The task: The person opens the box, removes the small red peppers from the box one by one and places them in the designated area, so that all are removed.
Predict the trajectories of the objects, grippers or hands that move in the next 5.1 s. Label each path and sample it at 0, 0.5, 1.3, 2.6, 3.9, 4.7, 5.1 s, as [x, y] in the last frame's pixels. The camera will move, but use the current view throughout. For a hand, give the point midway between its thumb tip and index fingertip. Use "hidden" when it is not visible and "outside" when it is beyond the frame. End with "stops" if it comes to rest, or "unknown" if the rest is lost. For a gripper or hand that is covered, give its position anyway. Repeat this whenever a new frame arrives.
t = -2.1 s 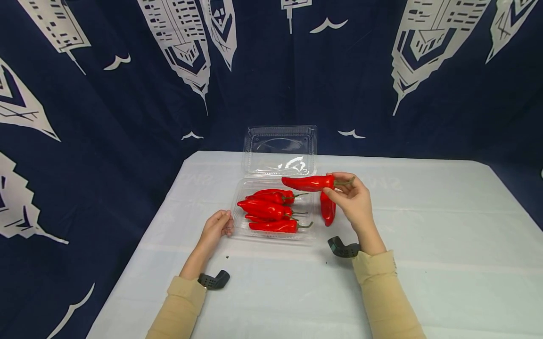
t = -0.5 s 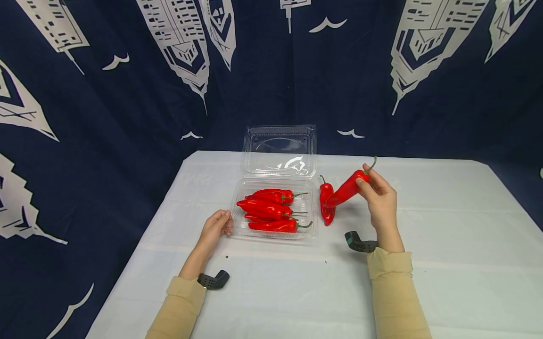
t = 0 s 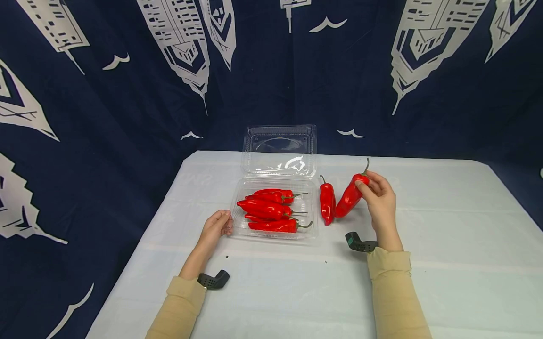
red pepper: [351, 196] [347, 202] [343, 203] stops
right hand: [368, 176] [362, 181] [358, 182] [356, 185] [357, 185] [359, 174] [354, 172]

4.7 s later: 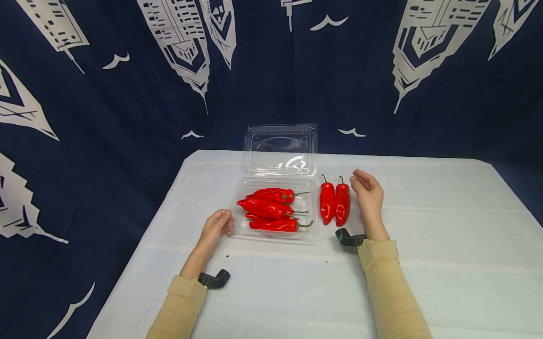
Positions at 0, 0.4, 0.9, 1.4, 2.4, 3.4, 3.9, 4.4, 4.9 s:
right hand: [360, 173] [356, 172] [342, 172] [328, 175] [303, 189] [286, 201] [284, 205] [281, 211] [280, 215]

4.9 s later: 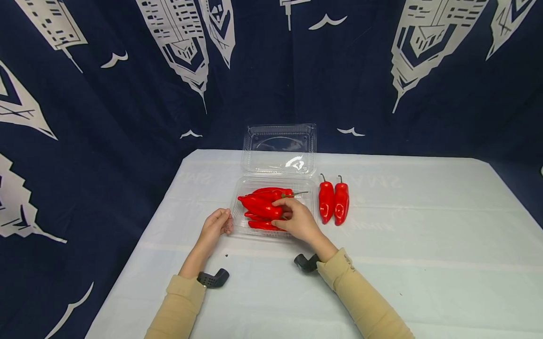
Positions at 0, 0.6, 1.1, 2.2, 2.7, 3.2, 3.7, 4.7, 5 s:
red pepper: [264, 207] [264, 207] [266, 205] [285, 186] [296, 179] [312, 173] [326, 171] [348, 179] [354, 183]
right hand: [279, 214] [278, 213] [280, 208] [305, 185] [320, 176] [338, 169] [353, 165] [373, 163] [377, 164]

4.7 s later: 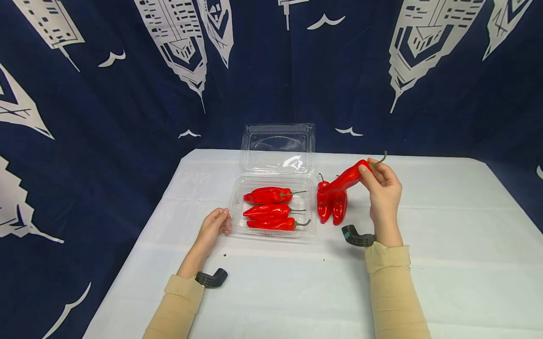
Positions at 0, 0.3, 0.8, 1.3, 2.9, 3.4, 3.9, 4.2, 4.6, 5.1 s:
red pepper: [346, 179] [352, 183] [357, 191] [356, 196] [357, 197] [356, 197] [355, 199] stops
right hand: [370, 163] [374, 164] [376, 169] [373, 175] [374, 176] [369, 177] [366, 179] [364, 180] stops

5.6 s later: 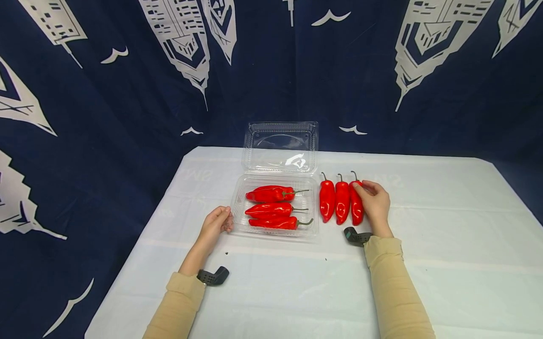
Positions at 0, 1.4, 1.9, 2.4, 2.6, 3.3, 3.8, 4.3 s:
right hand: [366, 182] [372, 172] [359, 168] [346, 168] [336, 170] [311, 181] [299, 188] [293, 192]

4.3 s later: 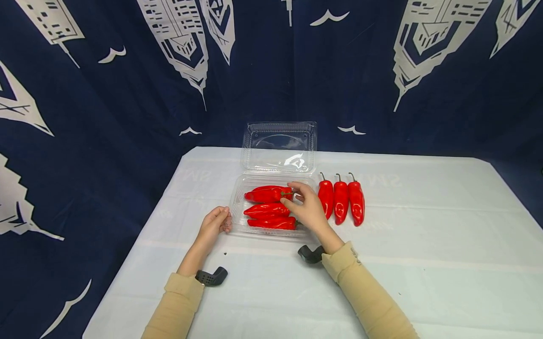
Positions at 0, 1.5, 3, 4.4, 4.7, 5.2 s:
red pepper: [266, 196] [264, 197] [262, 213] [288, 188] [299, 182] [314, 175]
right hand: [292, 193] [286, 198] [281, 207] [312, 184] [323, 177] [342, 168]

